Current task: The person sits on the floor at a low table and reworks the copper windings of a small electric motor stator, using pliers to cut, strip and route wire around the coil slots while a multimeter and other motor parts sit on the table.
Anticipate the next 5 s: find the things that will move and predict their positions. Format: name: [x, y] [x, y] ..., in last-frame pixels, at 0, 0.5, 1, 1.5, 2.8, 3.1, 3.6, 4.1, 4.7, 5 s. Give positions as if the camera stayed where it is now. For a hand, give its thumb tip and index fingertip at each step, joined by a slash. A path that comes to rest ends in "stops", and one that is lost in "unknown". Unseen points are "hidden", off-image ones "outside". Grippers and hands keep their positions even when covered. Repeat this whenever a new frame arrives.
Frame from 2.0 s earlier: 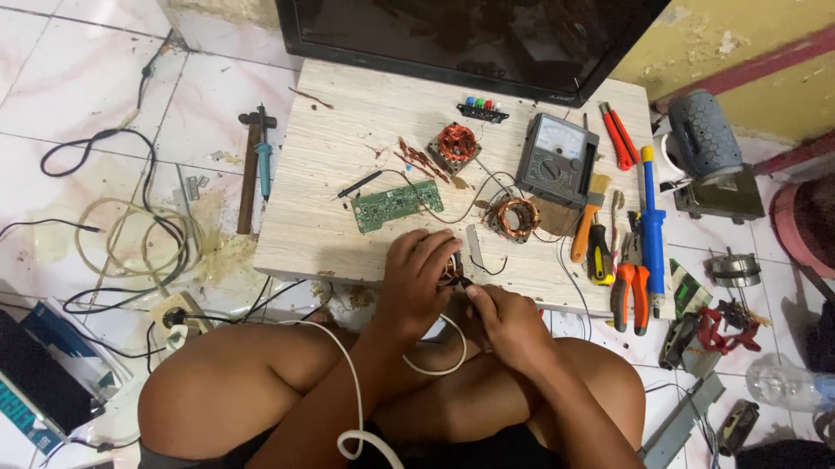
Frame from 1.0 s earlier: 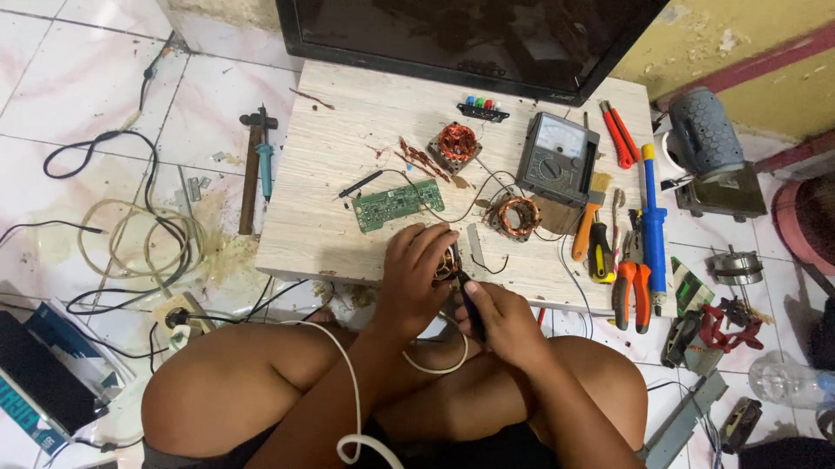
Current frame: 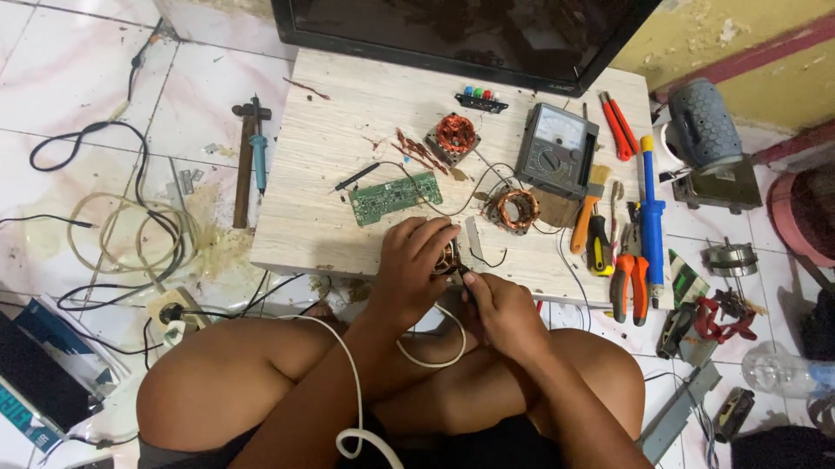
blue-handled cutting pliers: [465, 278] [466, 286] [469, 286] [474, 302] [476, 307] [475, 303] [472, 296] [469, 287] [472, 288] [486, 272]
left hand: [439, 273]/[461, 223] [443, 270]/[455, 216] [442, 267]/[461, 222] [440, 267]/[473, 236] [443, 266]/[483, 252] [445, 263]/[481, 249] [437, 271]/[473, 237] [435, 271]/[467, 230] [432, 271]/[465, 230] [437, 272]/[460, 225]
right hand: [471, 277]/[466, 299] [469, 281]/[456, 291] [473, 283]/[461, 294] [481, 288]/[473, 317] [483, 288]/[473, 315] [472, 281]/[473, 323] [474, 283]/[464, 309] [472, 272]/[464, 309] [481, 266]/[464, 301] [500, 250]/[476, 278]

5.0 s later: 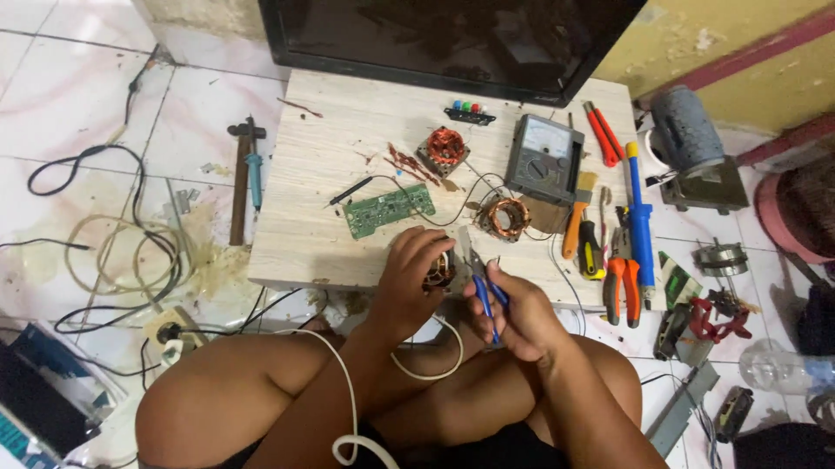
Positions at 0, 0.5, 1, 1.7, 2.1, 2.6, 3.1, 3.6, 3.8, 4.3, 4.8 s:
blue-handled cutting pliers: [483, 283] [477, 262] [490, 250] stops
left hand: [435, 284]/[456, 238] [439, 280]/[435, 224] [443, 284]/[447, 229] [441, 284]/[456, 237] [440, 286]/[458, 238] [445, 292]/[456, 237] [458, 292]/[447, 235] [457, 289]/[446, 234] [459, 289]/[450, 259] [463, 285]/[451, 265] [465, 287]/[450, 259]
right hand: [496, 261]/[473, 290] [472, 277]/[485, 248] [458, 294]/[467, 266] [455, 286]/[461, 269] [457, 278]/[460, 272] [461, 269]/[462, 265] [479, 260]/[473, 259] [467, 276]/[474, 258] [471, 273]/[478, 250] [473, 273]/[475, 265] [474, 268]/[475, 258]

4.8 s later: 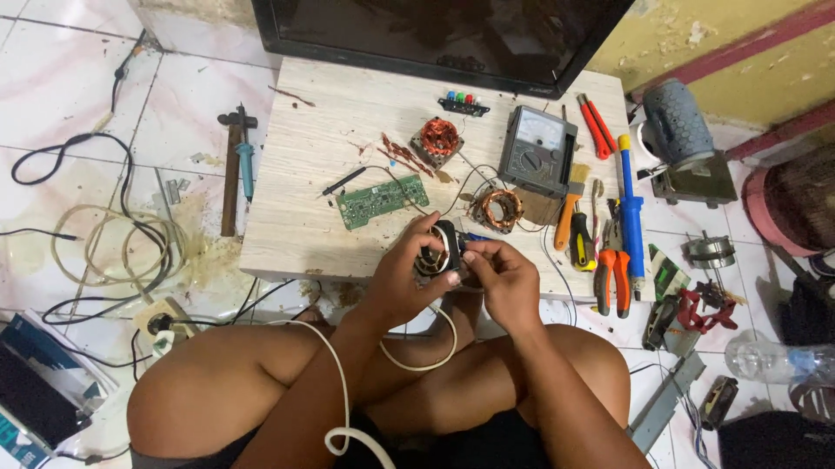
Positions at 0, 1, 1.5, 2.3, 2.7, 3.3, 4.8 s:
blue-handled cutting pliers: [479, 240] [479, 240] [479, 240] [479, 240] [479, 240] [479, 240] [467, 285]
left hand: [458, 276]/[442, 248] [435, 247]/[428, 240] [419, 247]/[422, 237] [433, 236]/[430, 240] [433, 241]/[433, 237] [424, 239]/[426, 239] [448, 255]/[443, 246]
right hand: [467, 257]/[468, 248] [483, 260]/[481, 249] [467, 256]/[466, 246] [460, 252]/[465, 242] [463, 254]/[466, 242] [486, 260]/[496, 250] [491, 271]/[481, 290]

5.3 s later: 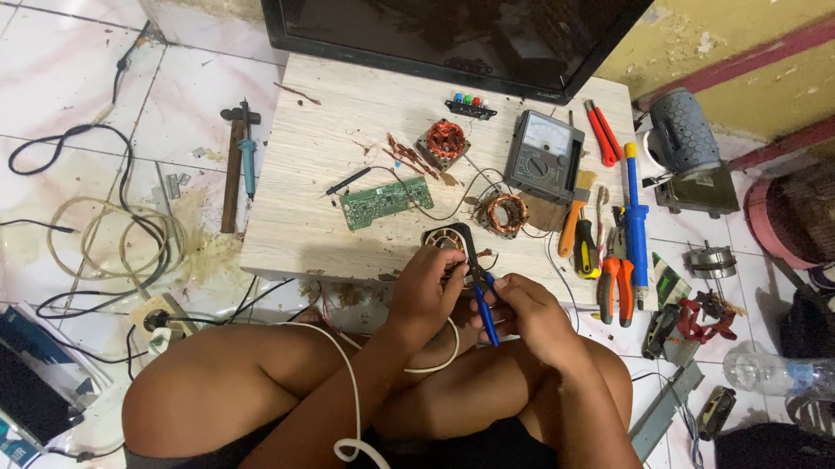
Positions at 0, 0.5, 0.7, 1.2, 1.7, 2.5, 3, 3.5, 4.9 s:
blue-handled cutting pliers: [481, 294] [502, 278] [528, 263] [522, 254] stops
left hand: [465, 268]/[461, 258] [463, 270]/[461, 260] [457, 264]/[452, 256] [448, 262]/[444, 253] [448, 262]/[443, 252] [449, 260]/[447, 246] [469, 280]/[444, 242] [465, 272]/[440, 243] [490, 305]/[481, 267]
right hand: [500, 279]/[489, 299] [515, 266]/[506, 292] [529, 276]/[532, 282] [484, 269]/[505, 239] [469, 266]/[467, 260] [473, 269]/[475, 265] [470, 269]/[472, 268] [473, 263]/[476, 263] [488, 280]/[489, 277]

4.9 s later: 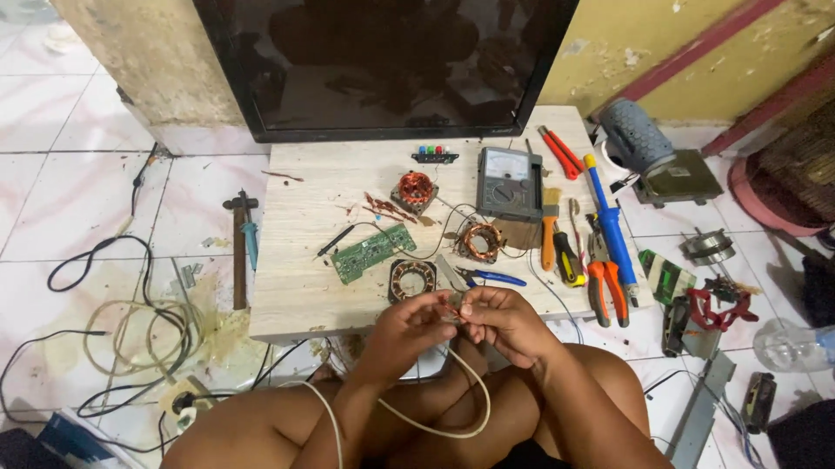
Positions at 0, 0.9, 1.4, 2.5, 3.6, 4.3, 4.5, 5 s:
short thin wire: [457, 310] [444, 312] [447, 308] [451, 312] [443, 311] [438, 307] [450, 313] [429, 307]
left hand: [461, 331]/[453, 298] [437, 301]/[437, 302] [445, 307]/[441, 303] [450, 312]/[445, 308] [439, 307]/[435, 301] [434, 303]/[429, 297] [449, 309]/[443, 303] [421, 298]/[417, 300]
right hand: [465, 310]/[466, 307] [449, 330]/[451, 286] [453, 317]/[449, 323] [457, 313]/[454, 327] [449, 316]/[447, 327] [447, 318]/[446, 322] [458, 312]/[457, 324] [442, 323]/[440, 299]

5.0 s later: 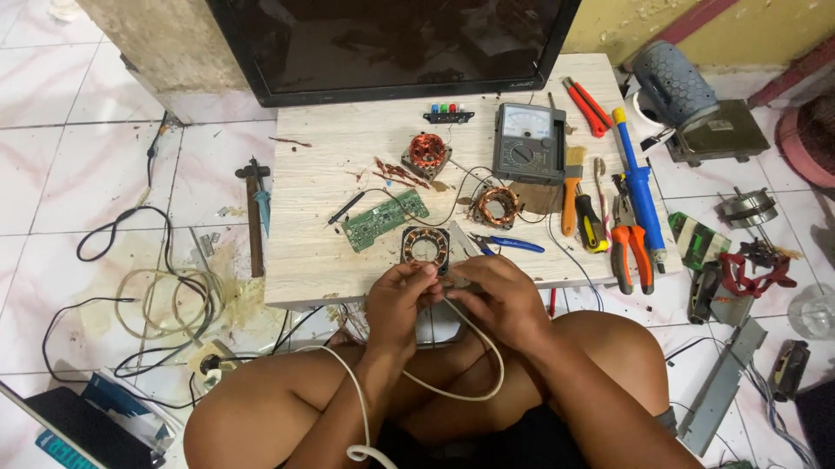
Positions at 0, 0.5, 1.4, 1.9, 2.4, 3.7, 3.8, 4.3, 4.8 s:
short thin wire: [441, 278] [448, 278] [441, 279] [445, 281] [447, 290] [453, 280] [453, 281] [448, 288] [445, 295]
left hand: [433, 268]/[429, 270] [446, 275]/[438, 280] [432, 267]/[429, 273] [434, 273]/[428, 278] [438, 284]/[432, 283] [448, 281]/[442, 274] [449, 286]/[442, 278] [438, 285]/[438, 284] [439, 297]/[440, 296]
right hand: [454, 295]/[452, 270] [461, 284]/[455, 291] [452, 289]/[447, 282] [453, 293]/[450, 294] [455, 293]/[453, 296] [461, 284]/[459, 290] [461, 285]/[460, 291] [451, 303]/[451, 257] [449, 305]/[450, 291]

